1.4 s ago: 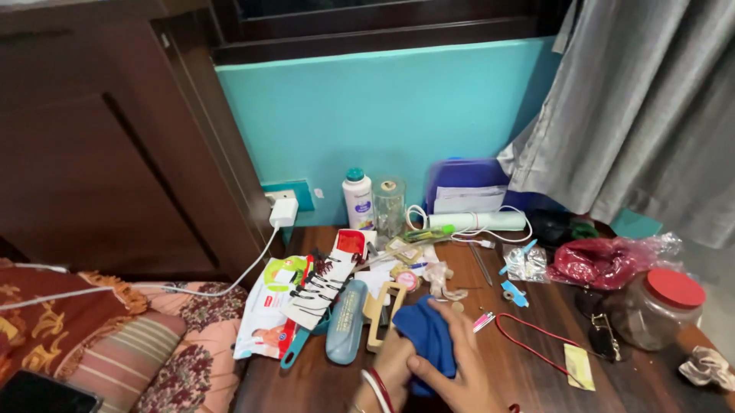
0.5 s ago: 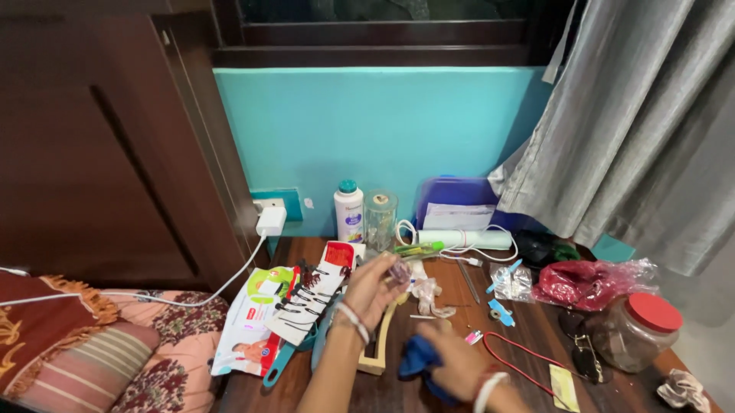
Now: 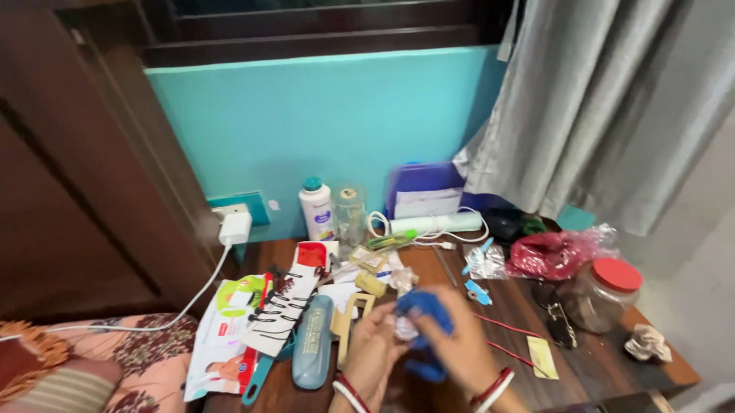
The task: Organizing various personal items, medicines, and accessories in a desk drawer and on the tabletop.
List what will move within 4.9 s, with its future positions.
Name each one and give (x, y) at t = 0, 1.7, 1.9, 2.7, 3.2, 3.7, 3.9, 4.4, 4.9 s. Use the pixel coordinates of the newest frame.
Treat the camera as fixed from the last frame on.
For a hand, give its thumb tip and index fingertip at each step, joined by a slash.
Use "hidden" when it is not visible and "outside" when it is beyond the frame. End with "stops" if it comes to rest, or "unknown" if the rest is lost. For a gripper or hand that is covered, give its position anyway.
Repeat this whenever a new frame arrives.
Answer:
blue cloth: (425, 327) (510, 409) stops
small round pink container: (405, 327) hidden hidden (412, 352) (476, 376) (498, 384) outside hidden hidden
folded yellowish packet: (370, 283) (343, 248) (309, 239) (451, 260) (534, 309) (555, 319) (563, 283) (511, 330) (517, 346)
red pouch with white zipper: (311, 255) (311, 255) (304, 243) (442, 298) (443, 305) (457, 303) (487, 327) (464, 342) (470, 353)
right hand: (419, 313)/(424, 292) (339, 259)/(348, 251) (307, 247)/(317, 234) (437, 272)/(447, 270) (502, 328)/(508, 302) (522, 317)/(516, 300) (523, 292)/(520, 286) (479, 340)/(483, 346) (489, 350)/(489, 351)

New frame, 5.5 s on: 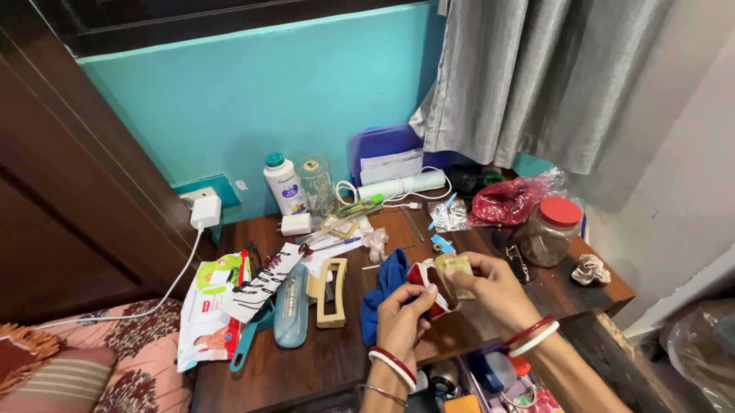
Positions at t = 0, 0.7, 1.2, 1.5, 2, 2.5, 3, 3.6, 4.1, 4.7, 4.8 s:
blue cloth: (384, 294) (384, 294) (384, 294) (384, 294) (384, 294) (384, 294) (384, 294) (384, 294) (496, 303) (408, 239) (396, 225)
small round pink container: hidden hidden hidden hidden hidden hidden (507, 406) (537, 366) hidden hidden hidden
folded yellowish packet: (456, 273) (436, 270) hidden hidden hidden hidden hidden hidden hidden hidden hidden
red pouch with white zipper: (432, 287) (427, 285) (424, 296) (413, 297) (416, 271) (595, 400) outside outside stops
left hand: (434, 289)/(433, 297) (437, 286)/(438, 293) (408, 269)/(418, 268) (404, 268)/(416, 265) (403, 241)/(409, 235) (534, 354)/(528, 380) (506, 376)/(522, 395) (491, 362)/(483, 349) (432, 330)/(419, 325) (379, 236)/(379, 226) (362, 224)/(363, 217)
right hand: (450, 271)/(441, 268) (444, 277)/(447, 271) (444, 277)/(447, 263) (430, 265)/(414, 252) (471, 296)/(464, 278) (611, 404)/(616, 384) outside (532, 387)/(519, 348) (518, 394)/(534, 387) (417, 270)/(426, 212) (406, 251)/(413, 201)

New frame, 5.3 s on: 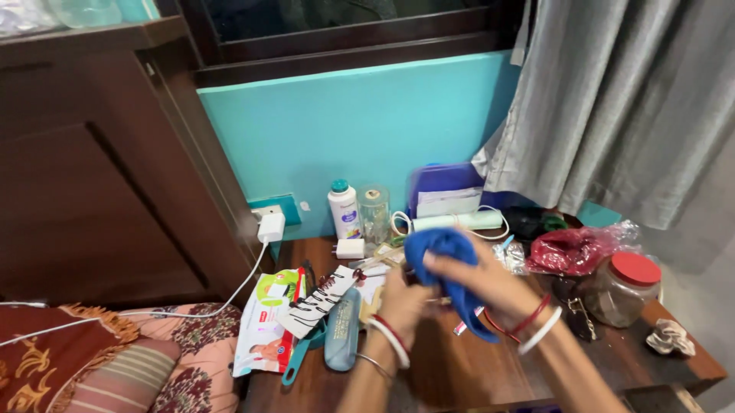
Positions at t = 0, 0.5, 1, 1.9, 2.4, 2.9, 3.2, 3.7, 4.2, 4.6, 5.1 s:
blue cloth: (448, 266) (445, 366) (448, 317) outside outside outside outside outside outside outside outside
beige hair claw clip: (385, 298) (393, 292) (445, 283) (468, 345) outside outside outside outside outside outside outside
left hand: (440, 283)/(441, 262) (398, 315)/(387, 309) (428, 307)/(431, 302) (425, 348)/(455, 359) outside outside outside outside outside outside outside
right hand: (432, 266)/(435, 238) (450, 384)/(436, 350) (465, 340)/(444, 295) (522, 395)/(520, 392) outside outside outside outside outside outside outside

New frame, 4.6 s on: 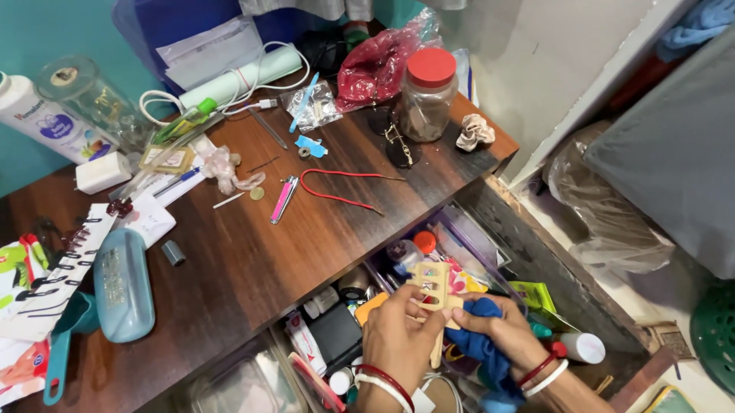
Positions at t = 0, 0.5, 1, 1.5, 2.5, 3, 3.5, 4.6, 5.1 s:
blue cloth: (485, 336) (494, 319) (467, 377) (450, 405) (253, 291) (222, 280) (144, 290) outside outside
beige hair claw clip: (433, 301) (442, 309) outside outside hidden hidden hidden hidden hidden
light blue glasses case: (124, 285) (124, 285) (124, 285) (124, 285) (124, 285) (160, 266) (217, 192) outside hidden
left hand: (447, 311)/(422, 291) (428, 320)/(414, 293) (370, 376)/(366, 369) (371, 385)/(367, 380) (141, 318)/(145, 316) (153, 316)/(87, 318) (199, 299)/(177, 244) outside outside
right hand: (454, 312)/(450, 303) (461, 317)/(471, 306) outside/(411, 399) outside (232, 329)/(225, 307) (210, 320)/(203, 296) (63, 353)/(14, 323) outside outside

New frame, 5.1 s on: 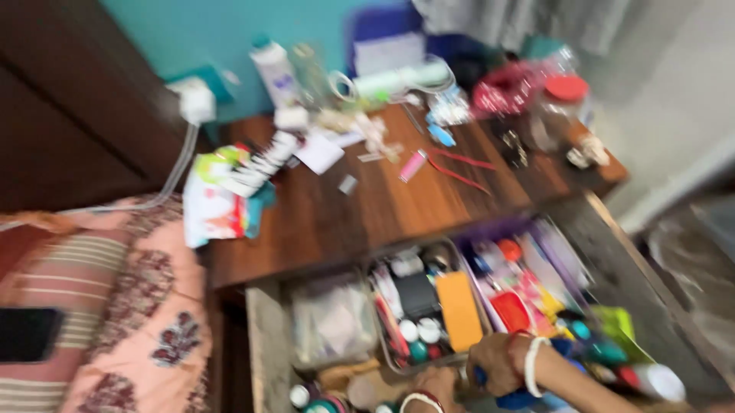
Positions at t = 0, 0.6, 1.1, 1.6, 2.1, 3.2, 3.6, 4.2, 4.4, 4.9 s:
blue cloth: (505, 381) (391, 202) (397, 206) (415, 147) stops
white card of hair pins: (261, 164) (261, 164) (310, 190) (360, 216) (359, 204) (344, 199) stops
small gray metallic tube: (347, 184) (347, 184) (347, 184) (347, 184) (340, 156) hidden hidden hidden hidden hidden
small clear bottle with silver cap: hidden hidden (282, 147) (282, 147) (282, 147) (288, 130) (290, 129) (293, 127) (294, 126) hidden
dark red comb: hidden hidden hidden (270, 156) (270, 156) (270, 156) (270, 156) (286, 148) (301, 146) (284, 122)
left hand: (463, 405)/(460, 374) (276, 189)/(255, 176) (265, 134)/(266, 132) (329, 233)/(336, 220) (323, 181)/(308, 170) (309, 176)/(292, 159) (307, 175)/(291, 160) (309, 180)/(295, 164) stops
right hand: (489, 383)/(488, 372) (362, 205)/(365, 196) (367, 206)/(369, 191) (387, 139)/(399, 131) (350, 161)/(338, 153) (301, 138)/(298, 135) (277, 121)/(282, 129) (290, 153)/(289, 138) (298, 145)/(295, 135) (278, 115)/(278, 117)

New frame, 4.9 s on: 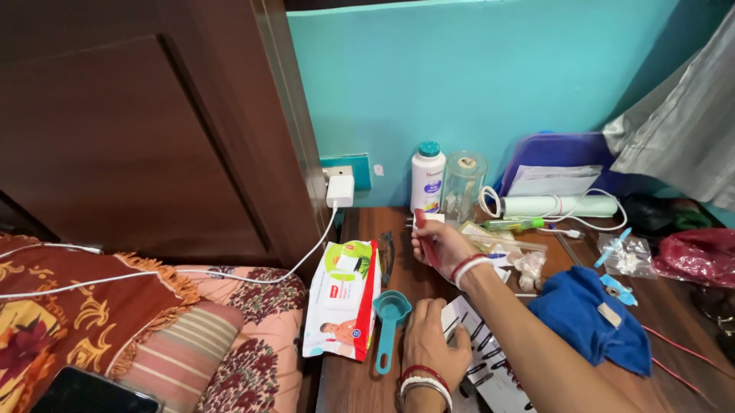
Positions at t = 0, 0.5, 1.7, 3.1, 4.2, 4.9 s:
white card of hair pins: (488, 358) (488, 358) (488, 358) (463, 338) (464, 311) (468, 315)
dark red comb: (426, 239) (414, 206) outside hidden hidden hidden
dark-framed eyeglasses: (386, 256) (399, 237) outside (461, 304) stops
white paper slip: (462, 277) (462, 277) (462, 277) (475, 279) (505, 321) (505, 321)
white charger adapter without cable: (433, 219) (433, 219) (433, 219) (433, 219) (422, 224) (485, 236)
left hand: (458, 327)/(443, 304) (461, 330)/(445, 307) outside (463, 327)/(434, 286) (488, 335)/(426, 274) (482, 326)/(424, 278)
right hand: (419, 229)/(416, 230) (398, 222)/(406, 224) outside (518, 309)/(507, 289) (436, 229)/(437, 218) (532, 226)/(487, 204)

